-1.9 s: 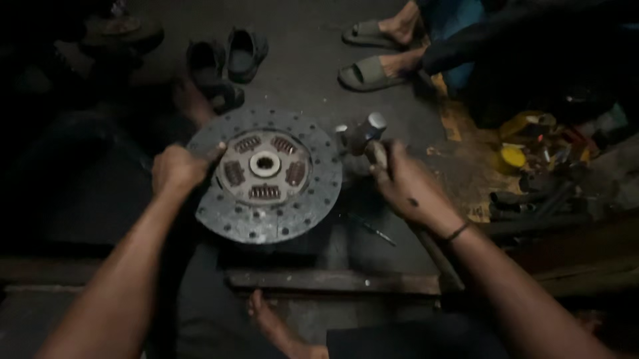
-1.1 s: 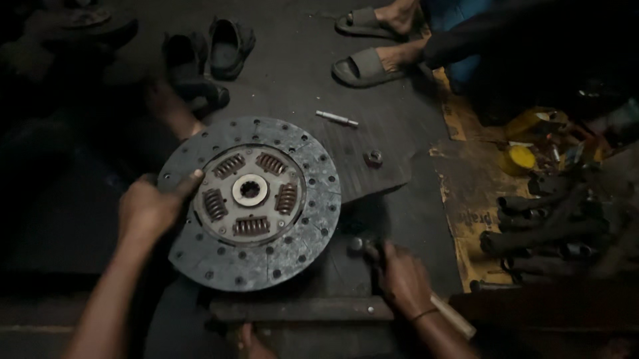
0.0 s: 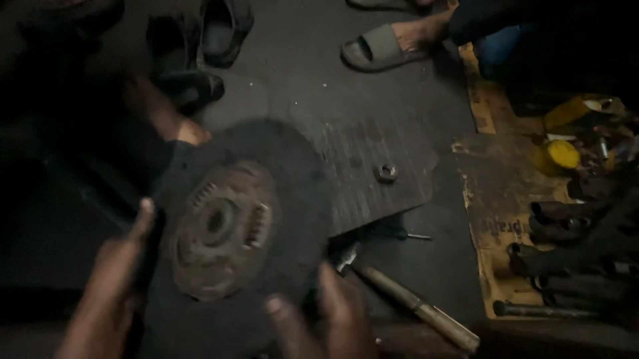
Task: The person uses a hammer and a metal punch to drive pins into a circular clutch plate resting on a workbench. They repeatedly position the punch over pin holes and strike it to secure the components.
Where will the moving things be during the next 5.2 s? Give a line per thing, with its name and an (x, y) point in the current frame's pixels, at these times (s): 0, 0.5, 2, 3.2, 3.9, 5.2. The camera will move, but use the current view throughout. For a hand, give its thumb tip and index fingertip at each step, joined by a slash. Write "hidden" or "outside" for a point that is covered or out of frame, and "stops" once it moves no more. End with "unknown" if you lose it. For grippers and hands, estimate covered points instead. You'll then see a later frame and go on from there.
round clutch plate with springs: (225, 227) (30, 276) (285, 240) (287, 224) (285, 226) (277, 228)
silver metal punch: hidden (251, 241) hidden (435, 266) (418, 222) (455, 222)
left hand: (147, 199)/(140, 245) (177, 215)/(211, 244) (184, 208)/(191, 236) (187, 203)/(218, 195) (166, 207)/(203, 195) (144, 209)/(193, 197)
right hand: (286, 303)/(300, 270) (233, 249)/(250, 241) (399, 281)/(399, 275) (425, 269)/(431, 274) (447, 237)/(437, 208) (443, 221)/(454, 210)

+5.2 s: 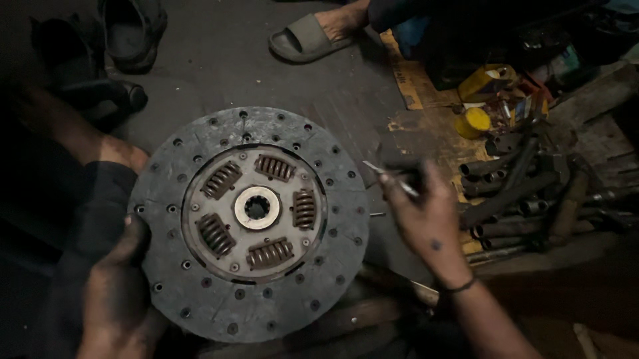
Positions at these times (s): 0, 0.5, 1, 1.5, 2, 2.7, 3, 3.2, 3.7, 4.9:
round clutch plate with springs: (256, 212) (256, 215) (258, 214) (258, 214) (261, 213) (254, 218) (225, 226) (185, 236) (246, 191) (272, 183)
silver metal punch: (391, 178) (405, 180) (380, 169) (372, 176) (375, 160) (434, 177) (357, 262) (328, 268) (364, 233) (384, 194)
left hand: (136, 213)/(175, 199) (133, 217)/(169, 206) (130, 220)/(170, 203) (118, 226)/(159, 212) (126, 220)/(168, 204) (124, 233)/(164, 226) (104, 208)/(139, 209) (106, 190)/(130, 192) (124, 188)/(136, 189) (189, 206)/(178, 184)
right hand: (385, 182)/(391, 173) (399, 179)/(396, 166) (364, 172)/(375, 167) (363, 168)/(372, 167) (370, 162)/(367, 156) (430, 167)/(424, 159) (331, 263)/(338, 237) (313, 267)/(307, 241) (345, 232)/(347, 206) (375, 188)/(364, 180)

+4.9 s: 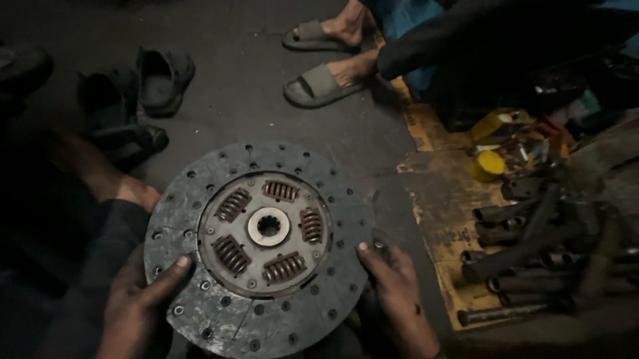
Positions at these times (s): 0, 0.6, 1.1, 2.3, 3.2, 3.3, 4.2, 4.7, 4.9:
wooden-handled hammer: (391, 352) (391, 352) (391, 352) (391, 352) (381, 316) (378, 321) (422, 245) (447, 190) (424, 251)
silver metal punch: (377, 248) (377, 199) (355, 179) (338, 185) (332, 174) stops
left hand: (183, 257)/(180, 232) (194, 248)/(185, 233) (196, 248)/(185, 232) (333, 198)/(328, 166) (336, 187)/(324, 157) (339, 187)/(325, 157) (334, 188)/(331, 158) (337, 190)/(333, 167) (334, 188)/(332, 166)
right hand: (366, 243)/(359, 232) (376, 206)/(378, 197) (357, 182)/(358, 166) (339, 186)/(345, 170) (340, 314)/(349, 310) (339, 311)/(346, 292) (356, 191)/(375, 167) (462, 62)/(476, 40) (355, 189)/(379, 177)

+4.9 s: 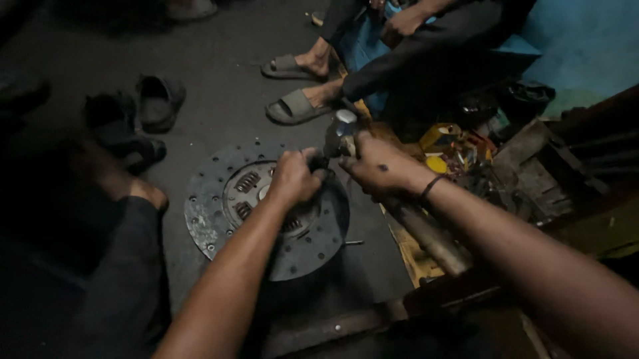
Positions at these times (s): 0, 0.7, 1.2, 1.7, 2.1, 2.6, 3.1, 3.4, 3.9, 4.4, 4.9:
wooden-handled hammer: (394, 194) (388, 212) (416, 218) (374, 252) (454, 236) (370, 265) (408, 178) (396, 184) (406, 147) (531, 105) (431, 147)
silver metal punch: (323, 162) (323, 161) (320, 165) (315, 166) (320, 167) (317, 167) (325, 164) (330, 163) (335, 160) stops
left hand: (323, 172)/(320, 156) (323, 173)/(317, 149) (324, 178)/(312, 156) (322, 178)/(306, 157) (327, 179)/(313, 167) (326, 179)/(313, 165) (330, 178)/(313, 155) (330, 173)/(323, 153) (334, 173)/(328, 158) (339, 172)/(328, 158) (332, 173)/(319, 165)
right hand: (342, 164)/(359, 157) (348, 186)/(356, 176) (398, 196)/(420, 194) (357, 238)/(363, 236) (410, 224)/(405, 222) (351, 258)/(357, 253) (387, 184)/(405, 166) (366, 168)/(378, 150) (384, 151)/(394, 123) (480, 58)/outside (393, 123)/(400, 128)

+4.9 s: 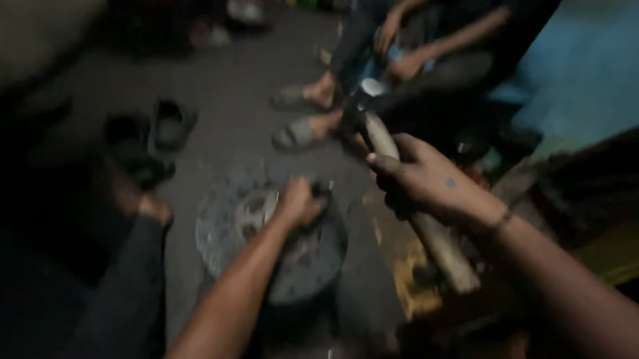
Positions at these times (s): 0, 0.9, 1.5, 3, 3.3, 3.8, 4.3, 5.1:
wooden-handled hammer: (409, 184) (493, 100) (477, 101) (406, 225) (476, 121) (445, 172) (398, 214) (430, 172)
right hand: (378, 160)/(385, 165) (452, 104)/(459, 73) (481, 77)/(491, 50) (374, 195)/(369, 210) (479, 80)/(453, 81) (422, 133)/(413, 154) (384, 190)/(379, 211) (417, 148)/(410, 141)

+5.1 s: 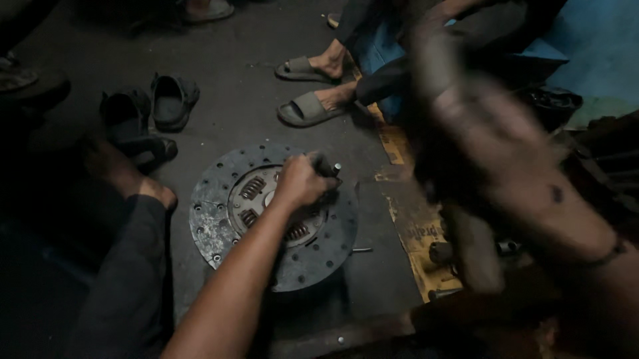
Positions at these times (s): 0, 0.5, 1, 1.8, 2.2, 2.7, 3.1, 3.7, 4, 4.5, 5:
wooden-handled hammer: (454, 140) (406, 205) (393, 225) (459, 141) (402, 211) (377, 221) (477, 110) (485, 105) (402, 213) (387, 209) (432, 130)
right hand: (438, 107)/(428, 101) (397, 179)/(393, 199) (385, 205)/(386, 221) (469, 143)/(435, 155) (389, 180)/(385, 210) (381, 175)/(386, 177) (468, 150)/(445, 143) (484, 136)/(448, 137) (399, 190)/(390, 197) (381, 170)/(373, 189) (405, 168)/(406, 144)

